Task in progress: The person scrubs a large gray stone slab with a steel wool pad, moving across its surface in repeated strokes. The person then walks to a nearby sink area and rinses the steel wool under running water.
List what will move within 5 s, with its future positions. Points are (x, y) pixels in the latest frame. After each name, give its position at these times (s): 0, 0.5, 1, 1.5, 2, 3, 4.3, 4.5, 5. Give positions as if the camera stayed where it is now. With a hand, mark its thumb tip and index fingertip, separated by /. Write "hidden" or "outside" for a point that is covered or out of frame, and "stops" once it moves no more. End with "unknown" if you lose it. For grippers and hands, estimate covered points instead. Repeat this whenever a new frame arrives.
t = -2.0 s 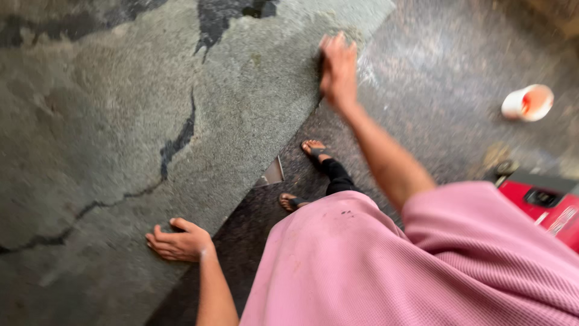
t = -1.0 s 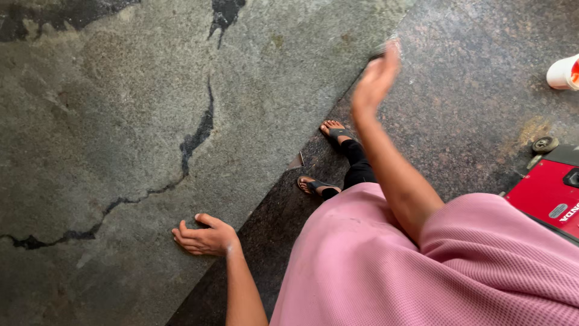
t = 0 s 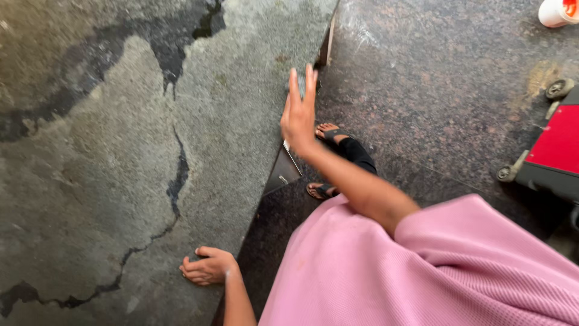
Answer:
steel wool pad: (316, 86) (289, 80) (256, 74) (216, 65) (212, 92) (206, 134) (203, 138) (205, 136) (229, 125)
right hand: (293, 101)/(292, 76) (273, 97)/(252, 84) (247, 135)/(228, 129) (243, 40)/(225, 22) (218, 82)/(196, 75) (217, 106)/(206, 105) (218, 117)/(204, 115) (218, 118)/(201, 114) (246, 110)/(225, 90)

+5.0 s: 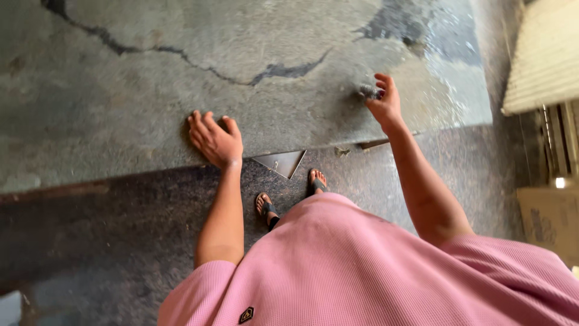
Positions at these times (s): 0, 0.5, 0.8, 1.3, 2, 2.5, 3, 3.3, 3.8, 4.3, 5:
steel wool pad: (368, 91) (410, 98) (410, 103) hidden hidden (353, 76) (350, 38) (249, 43) stops
left hand: (223, 117)/(209, 114) (223, 117)/(208, 113) (224, 117)/(209, 113) (224, 117)/(211, 113) (223, 120)/(211, 116) (224, 120)/(213, 116) (224, 116)/(212, 114) (223, 118)/(210, 113) (220, 117)/(206, 113) (222, 119)/(209, 114) (217, 148)/(203, 132)
right hand: (370, 100)/(377, 77) (420, 95)/(418, 90) (417, 96)/(420, 94) (341, 119)/(335, 108) (386, 79)/(379, 67) (366, 98)/(352, 86) (361, 67)/(355, 48) (374, 56)/(380, 37) (316, 78)/(336, 59) (379, 78)/(395, 60) (227, 125)/(251, 98)

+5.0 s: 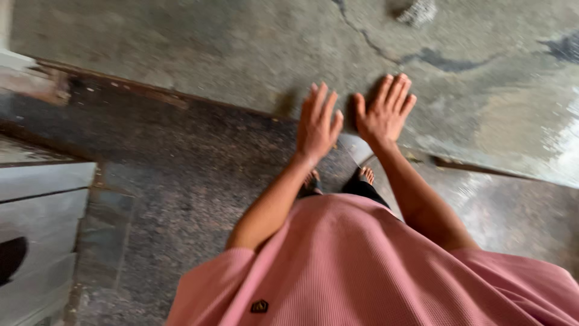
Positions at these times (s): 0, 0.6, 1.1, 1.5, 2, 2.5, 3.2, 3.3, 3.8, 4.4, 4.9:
steel wool pad: (417, 11) (417, 11) (417, 11) (417, 11) (417, 11) (417, 11) (417, 11) (417, 11) (417, 11) (417, 11) (266, 5)
left hand: (340, 113)/(333, 92) (281, 71)/(279, 44) (112, 9)/outside (80, 29)/(65, 24) (72, 28)/(58, 21) (72, 24)/(60, 17) (79, 22)/(58, 10) (81, 13)/(56, 5) outside outside outside
right hand: (359, 94)/(393, 75) (360, 93)/(393, 78) (259, 56)/(295, 50) (233, 51)/(268, 44) (198, 67)/(233, 56) (151, 29)/(176, 4) (239, 64)/(269, 48) (260, 69)/(293, 58) (375, 73)/(406, 66) (462, 28)/(492, 28) (239, 26)/(238, 2)

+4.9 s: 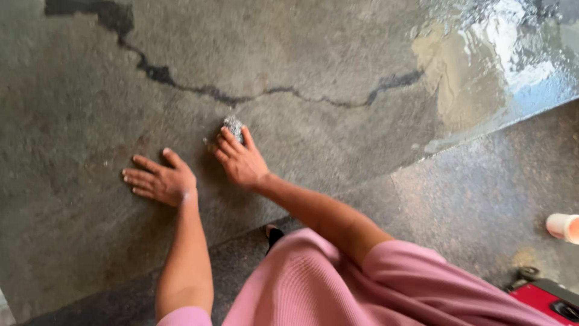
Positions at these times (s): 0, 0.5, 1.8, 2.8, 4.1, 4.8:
steel wool pad: (233, 128) (319, 108) (318, 134) (318, 134) hidden (467, 95)
right hand: (223, 159)/(210, 142) (311, 130)/(307, 116) (301, 158)/(303, 142) (302, 158)/(303, 143) (370, 156)/(360, 148) (454, 103)/(458, 90)

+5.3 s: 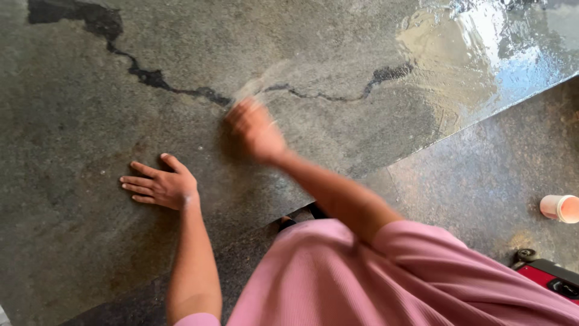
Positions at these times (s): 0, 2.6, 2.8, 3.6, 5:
left hand: (164, 156)/(129, 166) (165, 156)/(133, 164) (168, 156)/(134, 165) (167, 157)/(134, 165) (393, 45)/(362, 47)

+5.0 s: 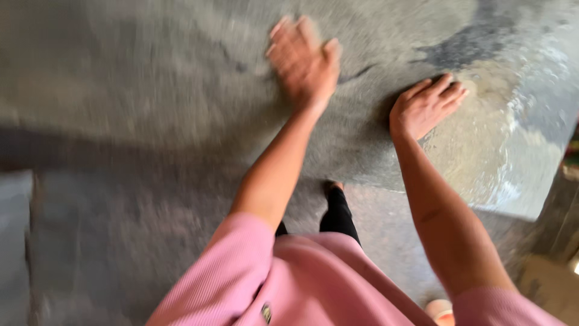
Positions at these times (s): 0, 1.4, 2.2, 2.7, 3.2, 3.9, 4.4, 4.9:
left hand: (326, 46)/(295, 26) (238, 132)/(203, 126) (298, 67)/(276, 43) (287, 78)/(264, 53) stops
right hand: (427, 86)/(448, 80) (426, 87)/(437, 77) (412, 91)/(422, 71) (406, 40)/(397, 18) outside (553, 15)/outside (452, 31)/(455, 1) unknown

